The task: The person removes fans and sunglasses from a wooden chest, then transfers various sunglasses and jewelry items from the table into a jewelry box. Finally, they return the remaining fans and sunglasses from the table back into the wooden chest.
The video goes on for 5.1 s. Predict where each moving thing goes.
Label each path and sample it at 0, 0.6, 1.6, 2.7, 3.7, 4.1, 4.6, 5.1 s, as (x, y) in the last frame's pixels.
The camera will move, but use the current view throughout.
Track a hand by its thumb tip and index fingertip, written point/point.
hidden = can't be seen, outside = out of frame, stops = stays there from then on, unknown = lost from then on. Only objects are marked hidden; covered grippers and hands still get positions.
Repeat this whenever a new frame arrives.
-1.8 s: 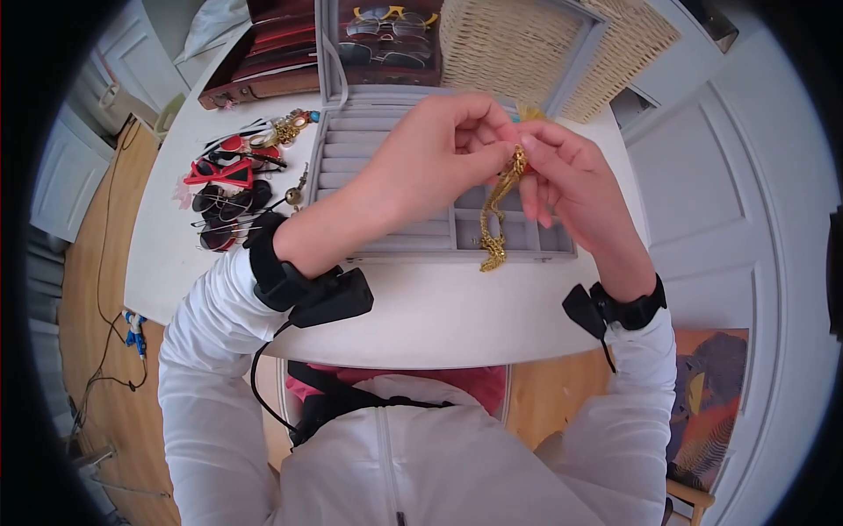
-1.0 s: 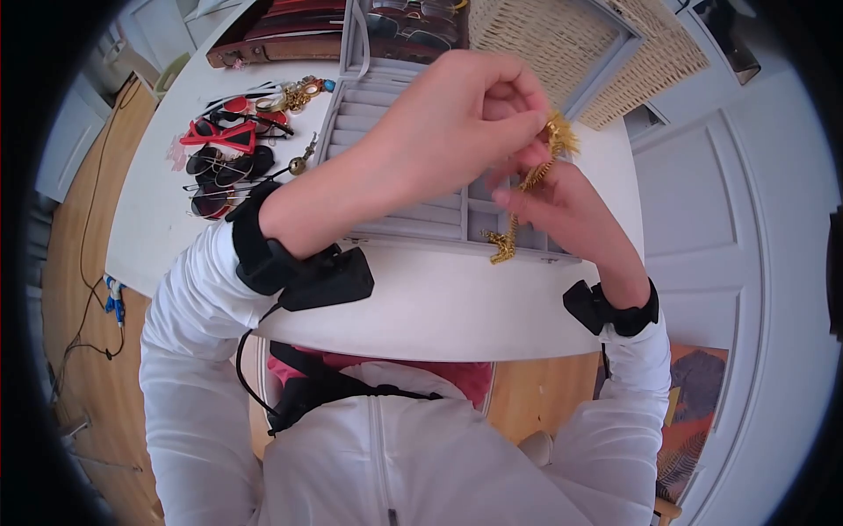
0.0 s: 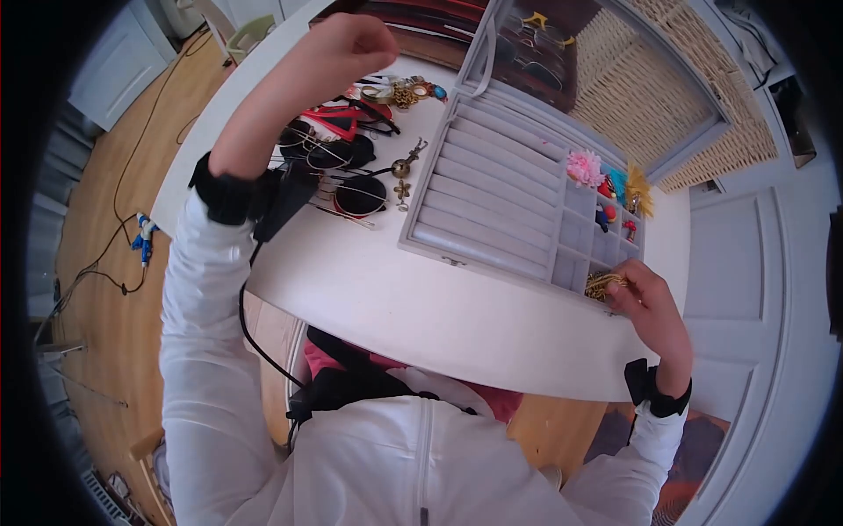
gold chain bracelet with ring clasp: (407, 92) (410, 97) (672, 244) (614, 310) (676, 299) (618, 291) stops
white pearl jewelry piece: (381, 93) hidden hidden hidden (577, 184) (596, 197) (578, 197) (578, 197)
left hand: (390, 58)/(387, 53) (393, 81)/(400, 82) (519, 124)/(518, 115) (396, 83)/(396, 75) (572, 179)/(565, 172) (590, 195)/(584, 191) (405, 70)/(410, 60) (414, 93)/(415, 78)
right hand: (614, 288)/(616, 286) (612, 306)/(616, 289) (702, 230)/(678, 238) (624, 323)/(628, 305) (708, 283)/(695, 283) (640, 291)/(641, 285) (652, 294)/(656, 275) (673, 188)/(670, 172)

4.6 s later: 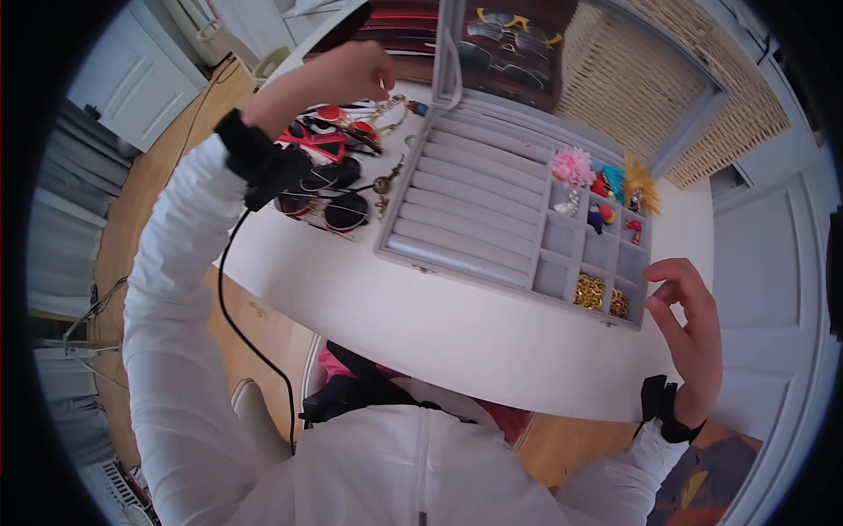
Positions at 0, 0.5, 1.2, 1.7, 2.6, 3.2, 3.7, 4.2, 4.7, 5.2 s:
blue and brown stone jewelry: (416, 108) (422, 105) (634, 191) (626, 255) stops
gold and silver bangle watch: (393, 113) (393, 113) (393, 113) (393, 113) (390, 109) (486, 69) (561, 205) (561, 278) (552, 279) (537, 276)
left hand: (386, 95)/(392, 85) (406, 114)/(407, 100) (591, 173)/(599, 136) (480, 23)/(474, 7) (371, 119)/(373, 103) (481, 66)/(467, 78) (560, 198)/(546, 199) (537, 267)/(538, 254) (517, 279)/(529, 273) (386, 121)/(401, 116)
right hand: (652, 301)/(655, 278) (649, 173)/(645, 155) (627, 201)/(622, 202) (638, 251)/(637, 244) (609, 220)/(619, 221) (589, 175)/(594, 141) (591, 230)/(582, 222) (585, 268)/(580, 255) (584, 270)/(576, 269) (564, 278)/(548, 273)

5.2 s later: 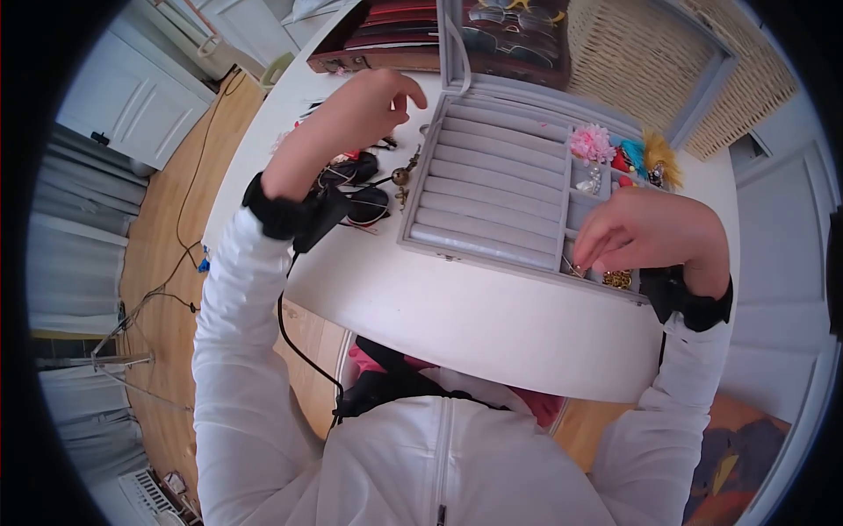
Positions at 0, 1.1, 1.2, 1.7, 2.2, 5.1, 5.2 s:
bronze ball pendant: (400, 176) (400, 176) (400, 176) (394, 128) (610, 180) (565, 215) (565, 215)
black sunglasses with gold studs: (373, 130) (373, 130) (373, 130) (373, 130) (373, 130) hidden (315, 101)
left hand: (407, 115)/(421, 109) (433, 152)/(446, 133) (391, 165)/(403, 147) (392, 143)/(398, 123) (602, 192)/(611, 172) unknown
right hand: (604, 267)/(587, 263) (626, 223)/(625, 220) (625, 229)/(629, 228) (639, 170)/(643, 162) (616, 202)/(609, 182) unknown

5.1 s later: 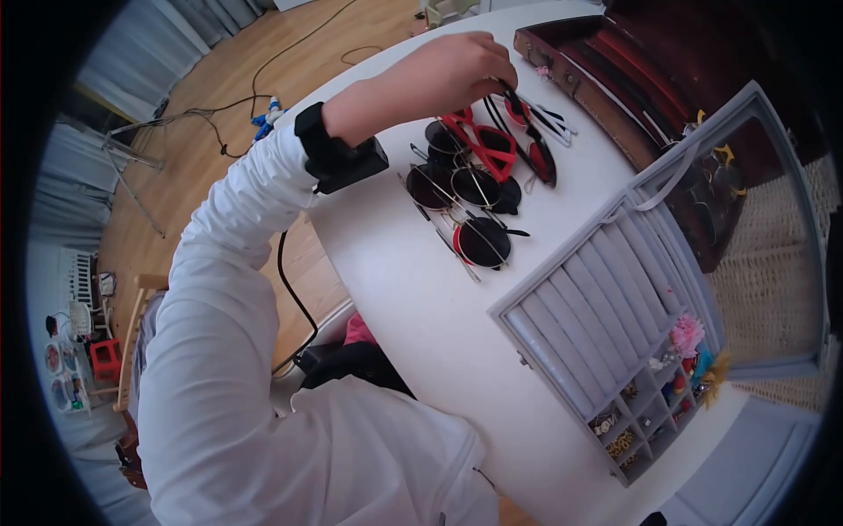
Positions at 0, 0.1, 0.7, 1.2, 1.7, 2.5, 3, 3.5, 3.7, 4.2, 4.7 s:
black sunglasses with gold studs: hidden (536, 115) (679, 387) (683, 257) (655, 245) stops
white cat-eye sunglasses: (545, 120) (545, 120) (545, 120) (545, 120) (526, 105) (543, 45) (657, 242) (648, 270) stops

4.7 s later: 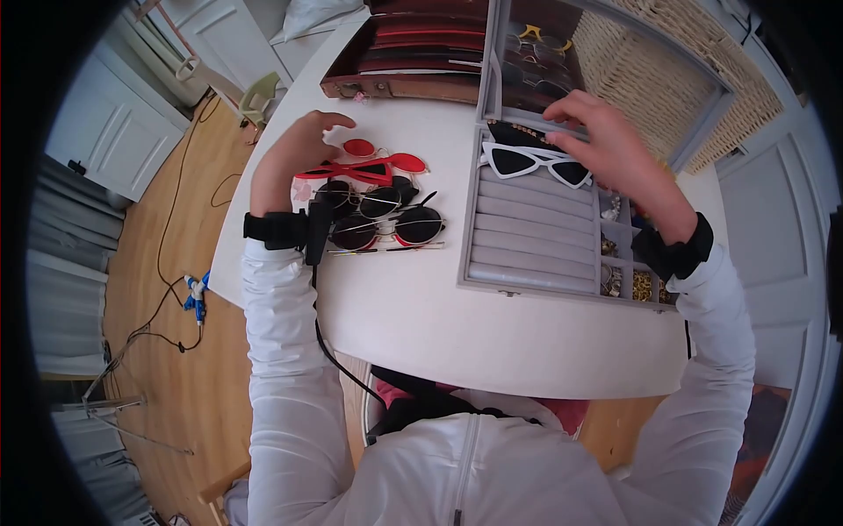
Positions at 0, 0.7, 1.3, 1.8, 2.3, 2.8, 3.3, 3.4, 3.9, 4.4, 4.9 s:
sunglasses with red oval lenses: (383, 155) (515, 128) (564, 195) (558, 192) (548, 163) (550, 179) stops
red cat-eye sunglasses: (345, 171) (345, 171) (345, 171) (345, 171) (345, 171) (345, 171) (350, 171) (347, 166) (569, 180) (554, 181) (546, 197)
left hand: (335, 150)/(348, 125) (451, 116)/(450, 107) (491, 147)/(493, 132) (490, 150)/(490, 136) (485, 139)/(488, 129) (478, 130)/(486, 113) (317, 179)/(330, 160) (320, 179)/(330, 161) (517, 162)/(512, 162) (501, 175)/(515, 153) (492, 179)/(507, 162)
right hand: (554, 137)/(553, 121) (583, 149)/(577, 123) (580, 187)/(581, 182) (581, 208)/(589, 197) (584, 176)/(584, 170) (584, 175)/(583, 171) (595, 157)/(596, 158) (603, 153)/(604, 154) (597, 192)/(595, 158) (588, 197)/(596, 189) (591, 203)/(602, 193)

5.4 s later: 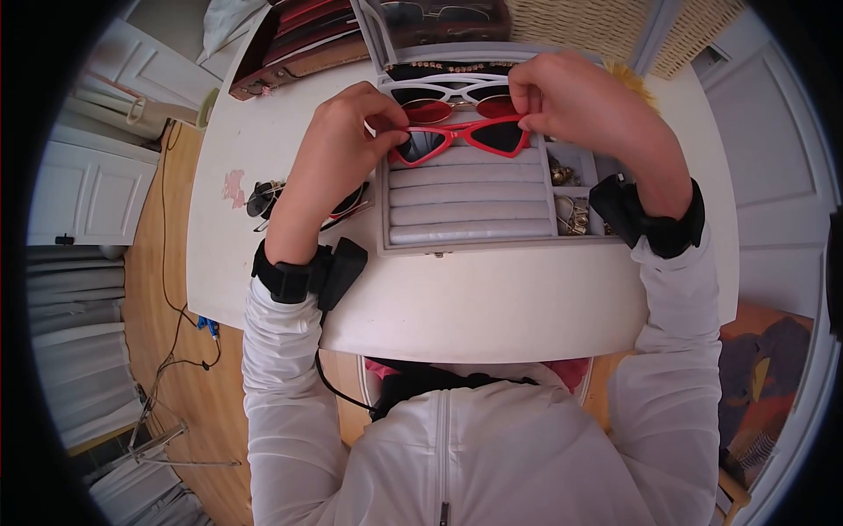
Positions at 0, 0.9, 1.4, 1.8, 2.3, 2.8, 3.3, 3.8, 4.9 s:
red cat-eye sunglasses: (458, 137) (458, 130) (457, 129) (451, 120) stops
round dark sunglasses with gold frame: (286, 193) (286, 193) (286, 193) (286, 193) (270, 151) (452, 125) (458, 146) stops
round dark sunglasses with metal frame: (315, 209) (315, 209) (315, 209) (315, 209) (315, 209) hidden hidden hidden (309, 192)
left hand: (397, 135)/(402, 122) (391, 127)/(395, 113) (387, 125)/(388, 103) (263, 188)/(267, 162) (245, 149)/(248, 145) (409, 127)/(415, 114) (400, 149)/(400, 131) (399, 145)/(389, 137) (282, 206)/(279, 192)
right hand: (533, 117)/(538, 107) (532, 116)/(538, 109) (534, 117)/(542, 101) (540, 85)/(554, 80) (522, 77)/(519, 52) (499, 122)/(503, 106) (524, 134)/(549, 144) (523, 131)/(553, 140) (540, 129)/(563, 124)

